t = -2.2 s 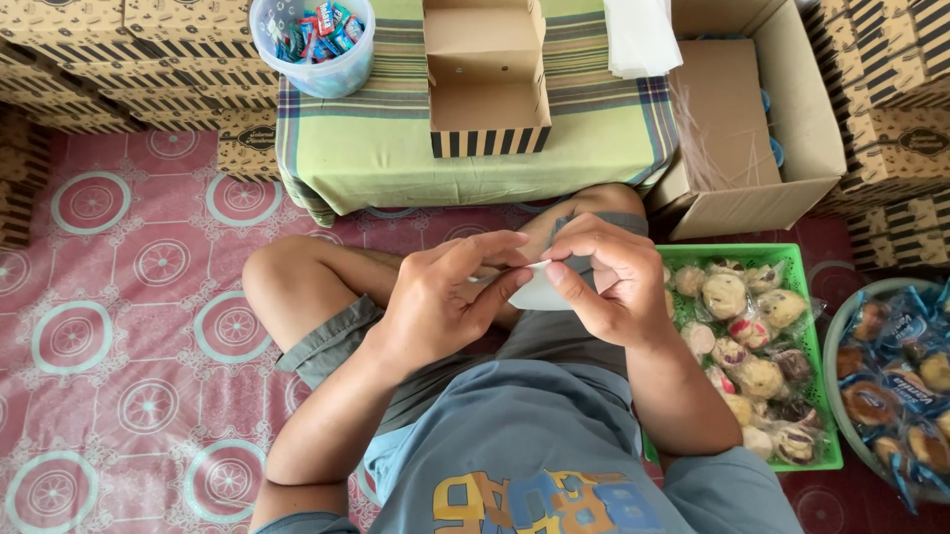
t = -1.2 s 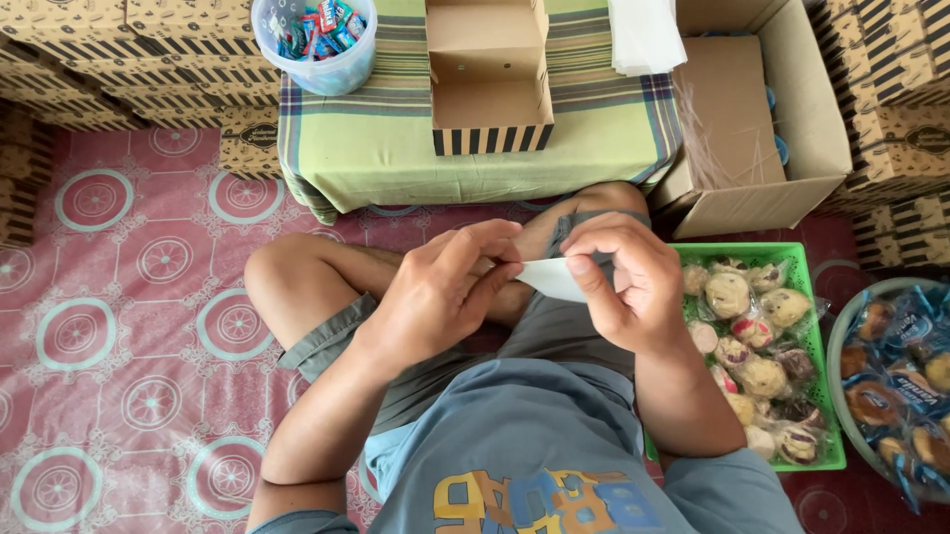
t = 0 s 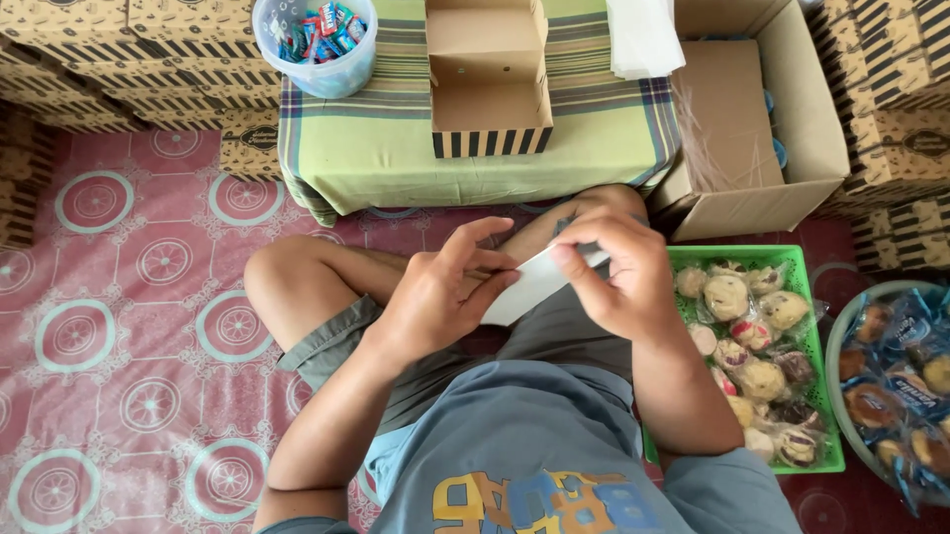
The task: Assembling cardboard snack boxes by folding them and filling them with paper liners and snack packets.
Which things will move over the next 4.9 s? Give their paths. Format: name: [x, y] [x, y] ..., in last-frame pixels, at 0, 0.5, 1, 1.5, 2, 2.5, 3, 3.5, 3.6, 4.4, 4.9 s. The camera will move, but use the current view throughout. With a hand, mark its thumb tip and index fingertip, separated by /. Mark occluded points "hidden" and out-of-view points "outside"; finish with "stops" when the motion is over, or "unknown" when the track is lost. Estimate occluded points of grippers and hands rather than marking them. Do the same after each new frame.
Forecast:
white paper napkin liner: [534, 282] [559, 249] [526, 243] [497, 246] [474, 245] [491, 250] [484, 274] [491, 251] [491, 250] [499, 264] [495, 250]
left hand: [512, 280]/[510, 220] [460, 268]/[461, 225] [485, 257]/[466, 214] [480, 235]/[458, 205] [466, 249]/[457, 203] [497, 305]/[489, 205] [496, 271]/[499, 221] [469, 262]/[476, 255] [474, 265]/[479, 260] [470, 273]/[445, 231] [448, 251]/[450, 222]
right hand: [552, 246]/[552, 246] [635, 213]/[629, 217] [615, 208]/[600, 195] [498, 291]/[514, 255] [520, 264]/[526, 261] [515, 284]/[518, 279] [514, 280]/[517, 275] [572, 241]/[566, 243] [573, 241]/[568, 242] [557, 252]/[554, 255] [567, 260]/[553, 256]

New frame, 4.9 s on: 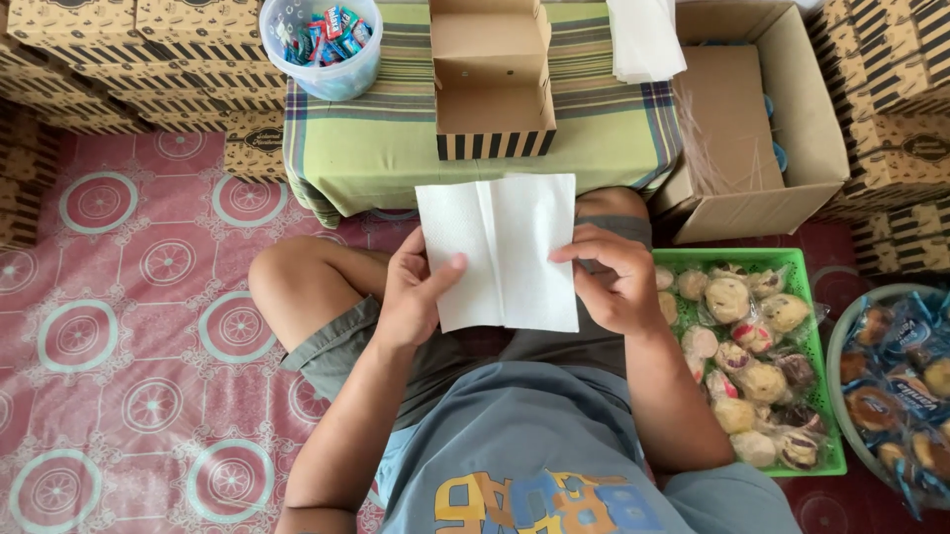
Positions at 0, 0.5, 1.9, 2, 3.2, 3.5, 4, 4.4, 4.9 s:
white paper napkin liner: [499, 254] [518, 257] [520, 302] [518, 303] [468, 275] [466, 270] [520, 273] [534, 240] [528, 263]
left hand: [452, 254]/[454, 226] [528, 282]/[513, 217] [520, 279]/[523, 267] [518, 278]/[524, 269] [456, 242]/[457, 240] [463, 244]/[463, 237] [388, 223]/[439, 189] [428, 232]/[484, 221] [496, 276]/[496, 260]
right hand: [570, 264]/[556, 260] [543, 277]/[547, 259] [531, 268]/[526, 273] [529, 269]/[525, 274] [551, 265]/[553, 270] [548, 290]/[554, 240] [548, 242]/[556, 251] [560, 242]/[557, 239] [578, 259]/[593, 178]

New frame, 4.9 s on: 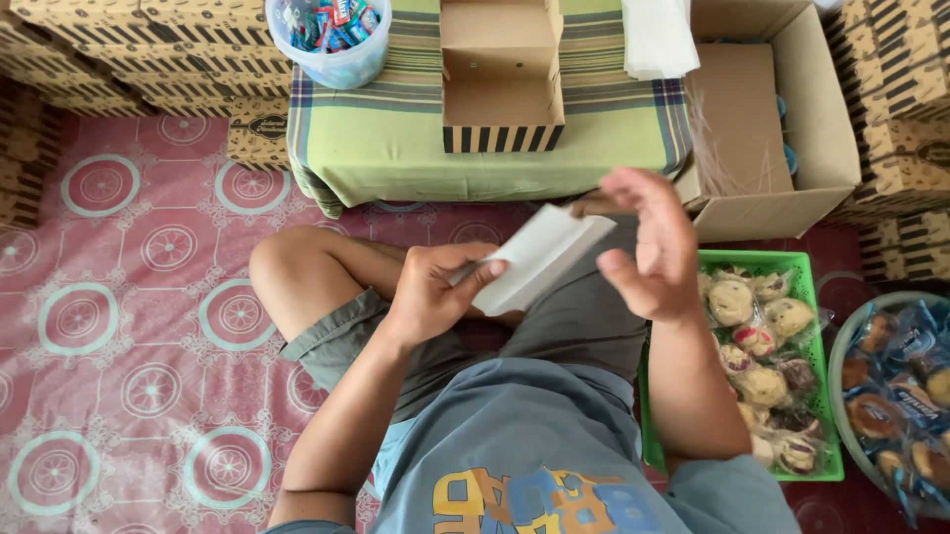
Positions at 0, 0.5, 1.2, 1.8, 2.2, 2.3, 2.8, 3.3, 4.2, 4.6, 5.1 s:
white paper napkin liner: [537, 258] [524, 265] [537, 284] [537, 286] [549, 271] [551, 270] [547, 247] [477, 224] [504, 182] [491, 184] [512, 131]
left hand: [504, 271]/[504, 254] [518, 274]/[513, 237] [522, 266]/[514, 235] [522, 265]/[514, 225] [494, 257]/[486, 224] [491, 255]/[485, 227] [468, 273]/[534, 289] [385, 218]/[447, 212] [453, 226]/[474, 201] [454, 214]/[471, 186] [497, 161]/[477, 142]
right hand: [589, 256]/[607, 174] [544, 248]/[544, 253] [536, 259]/[534, 266] [543, 251]/[539, 254] [574, 245]/[572, 250] [577, 243]/[576, 248] [562, 238]/[563, 234] [527, 343]/[547, 333] [561, 173]/[566, 151] [529, 184]/[539, 144] [556, 127]/[564, 118]

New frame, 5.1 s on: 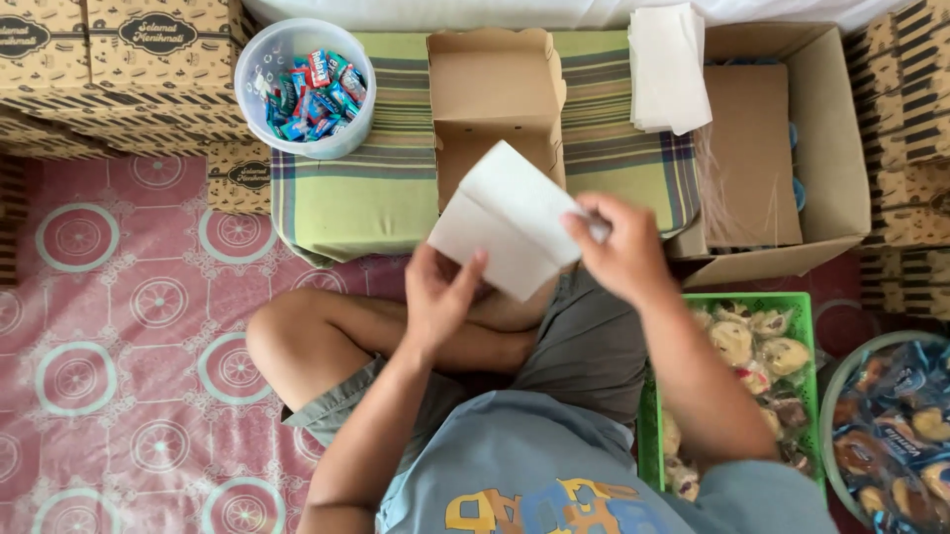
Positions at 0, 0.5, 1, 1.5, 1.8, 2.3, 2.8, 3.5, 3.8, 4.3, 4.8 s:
white paper napkin liner: [508, 220] [501, 166] [497, 166] [495, 158] [494, 160] [495, 165] [493, 153] [492, 157] [495, 161] [507, 166] [508, 167]
left hand: [491, 258]/[469, 231] [481, 197]/[449, 163] [459, 138]/[464, 85] [452, 115]/[467, 93] [453, 112]/[468, 96] [449, 115]/[468, 100] [463, 113]/[475, 93] [512, 194]/[532, 162] [506, 192]/[530, 148] [501, 206]/[513, 157] [497, 205]/[508, 162]
right hand: [558, 216]/[566, 202] [520, 127]/[518, 125] [511, 124]/[515, 125] [527, 112]/[518, 93] [533, 104]/[518, 84] [546, 110]/[523, 77] [526, 123]/[530, 71] [497, 251]/[516, 205] [497, 244]/[517, 200] [505, 240]/[528, 203] [508, 237]/[525, 202]

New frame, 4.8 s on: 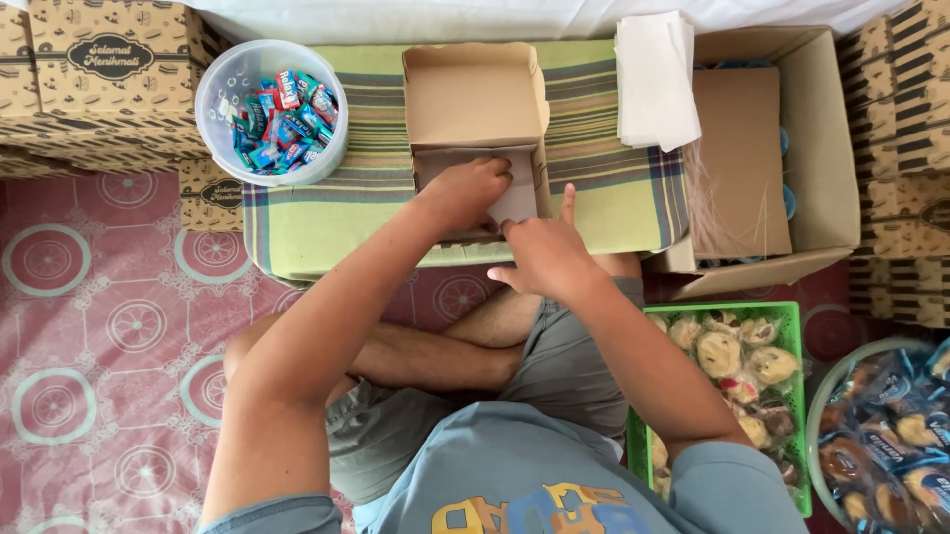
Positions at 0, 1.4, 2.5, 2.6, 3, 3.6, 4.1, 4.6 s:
white paper napkin liner: [497, 193] [481, 197] [481, 197] [481, 197] [499, 188] [506, 186] [476, 176] [476, 176]
left hand: [487, 230]/[497, 185] [434, 158]/[459, 125] [442, 144]/[465, 132] [464, 161]/[476, 160] [473, 210]/[484, 175] [485, 218]/[490, 186] [454, 270]/[416, 221] [440, 316]/[413, 282]
right hand: [498, 272]/[516, 231] [522, 144]/[512, 119] [512, 150]/[512, 120] [502, 196]/[511, 164] [460, 290]/[486, 238] [472, 283]/[482, 233] [561, 264]/[586, 239] [780, 216]/[797, 204]

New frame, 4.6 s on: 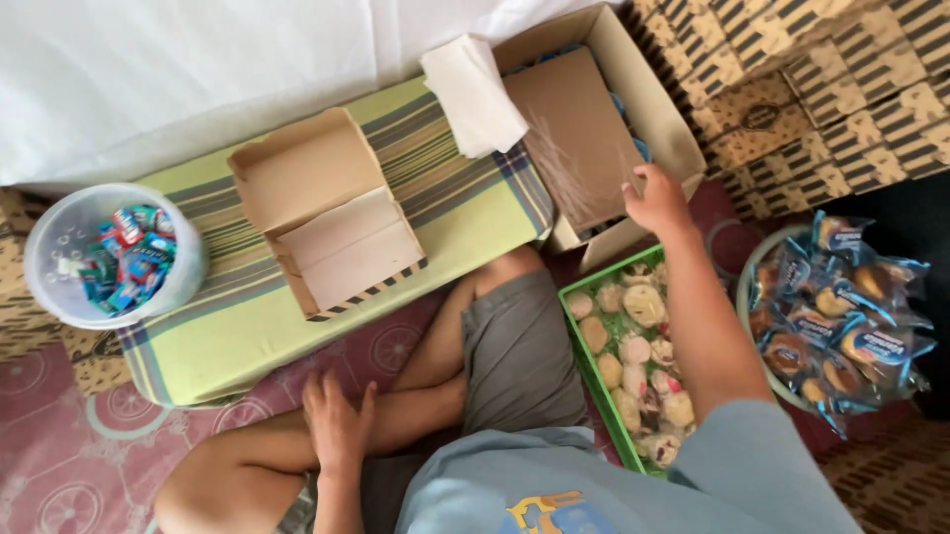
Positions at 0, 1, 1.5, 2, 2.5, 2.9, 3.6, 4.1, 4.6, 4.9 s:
bundle of clear plastic straws: [557, 171] [557, 171] [557, 171] [560, 150] [567, 150] [599, 115] [603, 86] [633, 77] [589, 205] [581, 232]
left hand: [371, 391]/[332, 370] [384, 386]/[357, 379] [385, 386]/[358, 385] [387, 383]/[362, 380] [388, 385]/[364, 379] [390, 389]/[367, 385] [417, 376]/[411, 364] [450, 370]/[439, 356] [432, 247]/[471, 222] [434, 256]/[469, 237]
right hand: [629, 187]/[639, 172] [621, 150]/[614, 113] [588, 140]/[583, 132] [555, 171]/[565, 140] [565, 162]/[567, 152] [595, 133]/[604, 114] [590, 97]/[608, 76] [619, 76]/[623, 69] [562, 194]/[553, 175] [550, 226]/[530, 209]

